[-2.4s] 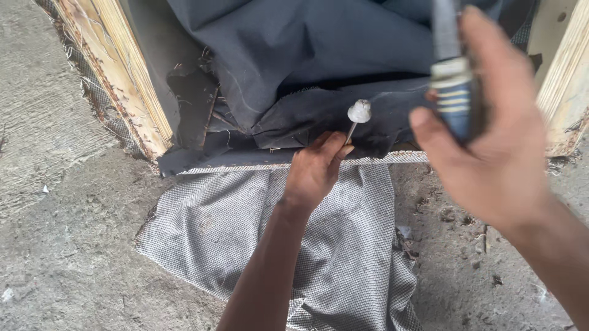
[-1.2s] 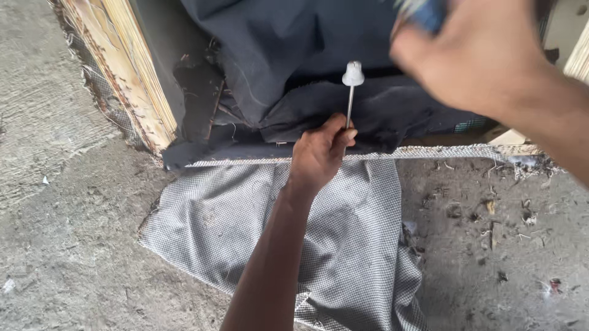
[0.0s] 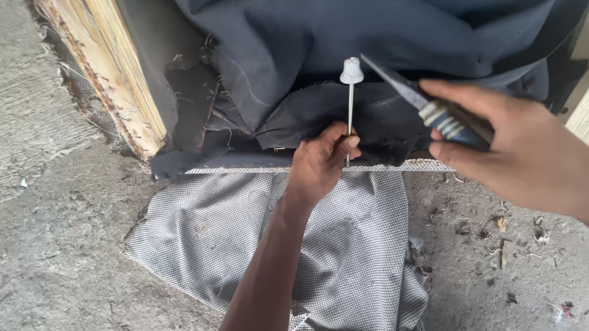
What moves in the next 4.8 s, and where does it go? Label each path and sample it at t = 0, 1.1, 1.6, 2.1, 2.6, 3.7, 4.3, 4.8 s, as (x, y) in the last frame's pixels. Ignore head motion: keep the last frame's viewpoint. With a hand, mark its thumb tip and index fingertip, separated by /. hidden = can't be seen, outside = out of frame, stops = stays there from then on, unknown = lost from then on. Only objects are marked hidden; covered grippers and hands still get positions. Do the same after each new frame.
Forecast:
screwdriver with white handle: (351, 109) (345, 112) (346, 117) (340, 100) (330, 113) stops
needle-nose pliers with blue grips: (434, 114) hidden (365, 66) (428, 103) (380, 235) (357, 231) (400, 163) (399, 179)
left hand: (358, 137)/(353, 142) (356, 141)/(351, 145) (357, 141)/(352, 143) (354, 119)/(351, 133) (331, 138)/(328, 148) (320, 129)/(317, 136) stops
right hand: (435, 149)/(433, 85) (414, 32)/(427, 26) (364, 69)/(381, 48) (416, 137)/(419, 89) (371, 258)/(372, 236) (351, 234)/(336, 213) (405, 178)/(416, 165) (418, 194)/(417, 171)

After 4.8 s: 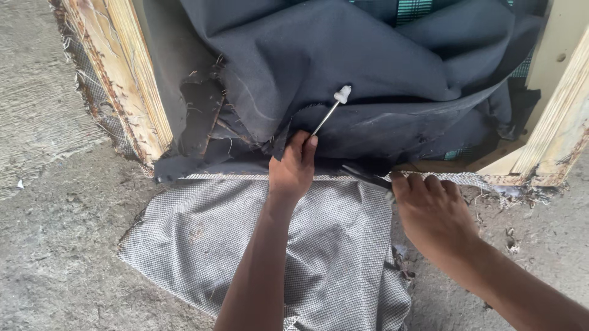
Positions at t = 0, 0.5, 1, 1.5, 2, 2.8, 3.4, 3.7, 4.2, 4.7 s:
screwdriver with white handle: (324, 120) (325, 118) (325, 123) (325, 119) (330, 119) (321, 120) (320, 118) (323, 116) (283, 160) (313, 131)
needle-nose pliers with blue grips: (387, 186) (384, 200) (366, 232) (366, 241) (381, 171) (366, 135) (372, 132) (379, 140) (410, 205) (416, 248)
left hand: (315, 134)/(311, 141) (314, 135)/(311, 142) (314, 138)/(310, 144) (314, 139)/(310, 142) (317, 136)/(312, 137) (311, 132)/(306, 131) (308, 135)/(304, 133) (310, 132)/(309, 136) (310, 165)/(313, 158) (323, 153)/(322, 153)
right hand: (404, 200)/(403, 179) (375, 221)/(387, 223) (372, 218)/(349, 226) (355, 261)/(349, 246) (419, 165)/(388, 147) (390, 135)/(394, 117) (381, 136)/(378, 110) (395, 133)/(389, 123) (425, 224)/(427, 215) (416, 266)/(420, 248)

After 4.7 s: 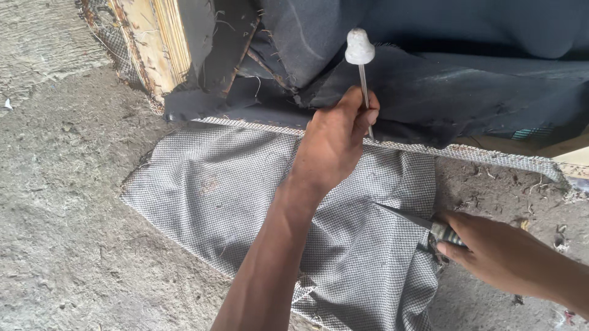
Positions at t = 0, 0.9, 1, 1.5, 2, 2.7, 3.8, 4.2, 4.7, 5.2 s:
screwdriver with white handle: (364, 83) (377, 71) (376, 67) (391, 77) (374, 69) (367, 79) (320, 81) (322, 72) (348, 55) (323, 57)
needle-nose pliers with blue grips: (442, 231) (436, 231) (434, 228) (433, 232) (424, 232) (421, 234) (437, 172) (405, 141) (426, 128) (421, 131)
left hand: (372, 112)/(370, 112) (380, 95)/(377, 99) (380, 91)/(378, 99) (394, 106)/(391, 106) (377, 94)/(377, 101) (374, 85)/(376, 89) (339, 86)/(336, 77) (339, 74)/(339, 74) (364, 68)/(354, 79) (349, 55)/(340, 46)
right hand: (440, 250)/(445, 231) (434, 247)/(437, 231) (435, 249)/(440, 235) (429, 248)/(435, 228) (426, 250)/(430, 227) (422, 246)/(427, 221) (441, 197)/(445, 188) (416, 162)/(424, 156) (426, 150)/(427, 120) (421, 148)/(428, 121)

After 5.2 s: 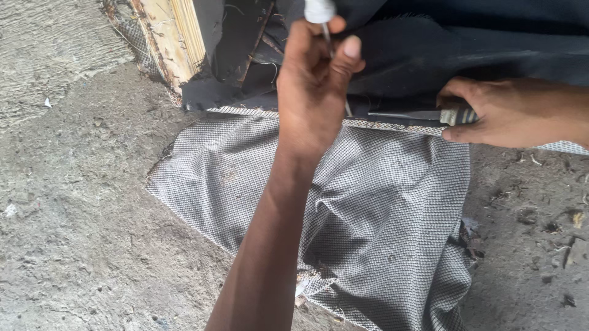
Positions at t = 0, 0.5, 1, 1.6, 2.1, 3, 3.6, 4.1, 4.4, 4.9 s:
screwdriver with white handle: (329, 42) (373, 36) (370, 43) (383, 30) (394, 67) (362, 89) (346, 91) (371, 83) (370, 85) (368, 89)
needle-nose pliers with blue grips: (449, 116) (451, 102) (444, 94) (451, 91) (454, 87) (444, 96) (480, 65) (408, 68) (412, 73) (410, 79)
left hand: (355, 39)/(347, 29) (385, 43)/(391, 33) (394, 50)/(392, 35) (363, 6)/(405, 41) (421, 41)/(421, 92) (393, 64)/(387, 98) (377, 71)/(364, 94) (411, 72)/(414, 65) (403, 74)/(405, 72) (400, 83)/(402, 81)
right hand: (448, 135)/(458, 105) (440, 125)/(458, 100) (435, 117)/(454, 97) (436, 117)/(459, 98) (435, 114)/(453, 93) (428, 120)/(442, 95) (471, 112)/(491, 14) (427, 116)/(379, 34) (432, 117)/(384, 44) (446, 120)/(393, 48)

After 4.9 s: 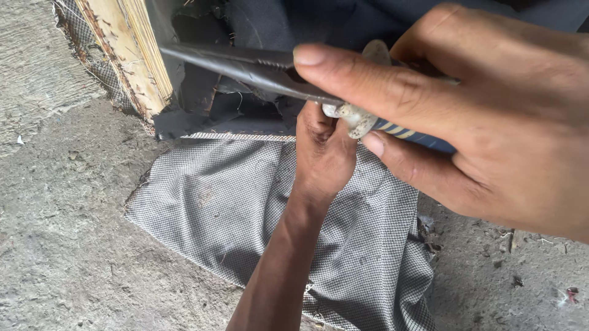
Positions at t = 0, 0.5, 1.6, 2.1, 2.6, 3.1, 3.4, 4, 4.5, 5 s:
screwdriver with white handle: (330, 111) (340, 102) (350, 70) (328, 59) (333, 60) (347, 65) (345, 58) (326, 30) (337, 91) (295, 143)
needle-nose pliers with blue grips: (357, 107) (360, 99) outside (451, 26) (433, 47) (437, 62) (438, 70) (441, 82) (418, 168) (420, 179)
left hand: (358, 104)/(360, 102) (370, 100)/(371, 89) (385, 59)/(376, 63) (358, 36)/(357, 50) (359, 40)/(354, 63) (375, 48)/(366, 70) (371, 46)/(364, 65) (342, 20)/(344, 35) (357, 34)/(346, 55) (325, 135)/(313, 151)
right hand: (394, 139)/(337, 83) (387, 123)/(339, 73) (406, 69)/(353, 24) (435, 64)/outside (426, 82)/outside (374, 55)/(342, 8) (379, 40)/outside (432, 126)/(438, 78) (411, 184)/(415, 184) (429, 210)/(422, 189)

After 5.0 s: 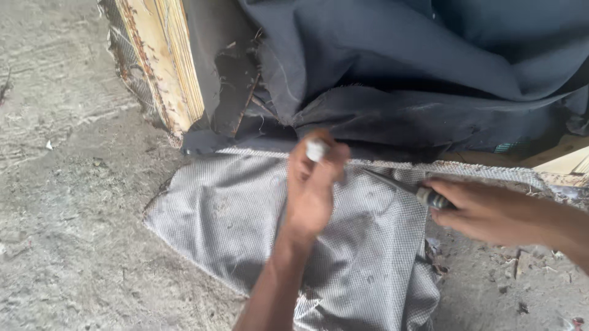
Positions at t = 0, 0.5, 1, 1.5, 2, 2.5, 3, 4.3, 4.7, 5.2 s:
screwdriver with white handle: (317, 154) (272, 143) (277, 120) (320, 100) (330, 110) (344, 124) (349, 110) (348, 78) (346, 80) (352, 86)
needle-nose pliers with blue grips: (427, 195) (403, 145) (424, 165) (465, 267) (480, 172) (371, 129) (387, 95) (442, 122) (478, 8) (395, 18)
left hand: (345, 148)/(332, 162) (294, 132)/(284, 156) (292, 101)/(298, 116) (338, 83)/(342, 105) (353, 109)/(349, 120) (375, 127)/(366, 129) (377, 116)/(368, 119) (369, 82)/(363, 92) (366, 84)/(353, 96) (371, 90)/(367, 95)
right hand: (436, 225)/(429, 206) (418, 156)/(424, 145) (468, 168)/(449, 150) (503, 278)/(490, 274) (486, 210)/(470, 161) (392, 147)/(358, 85) (376, 119)/(341, 41) (427, 159)/(446, 89) (429, 48)/(446, 38) (422, 19)/(429, 21)

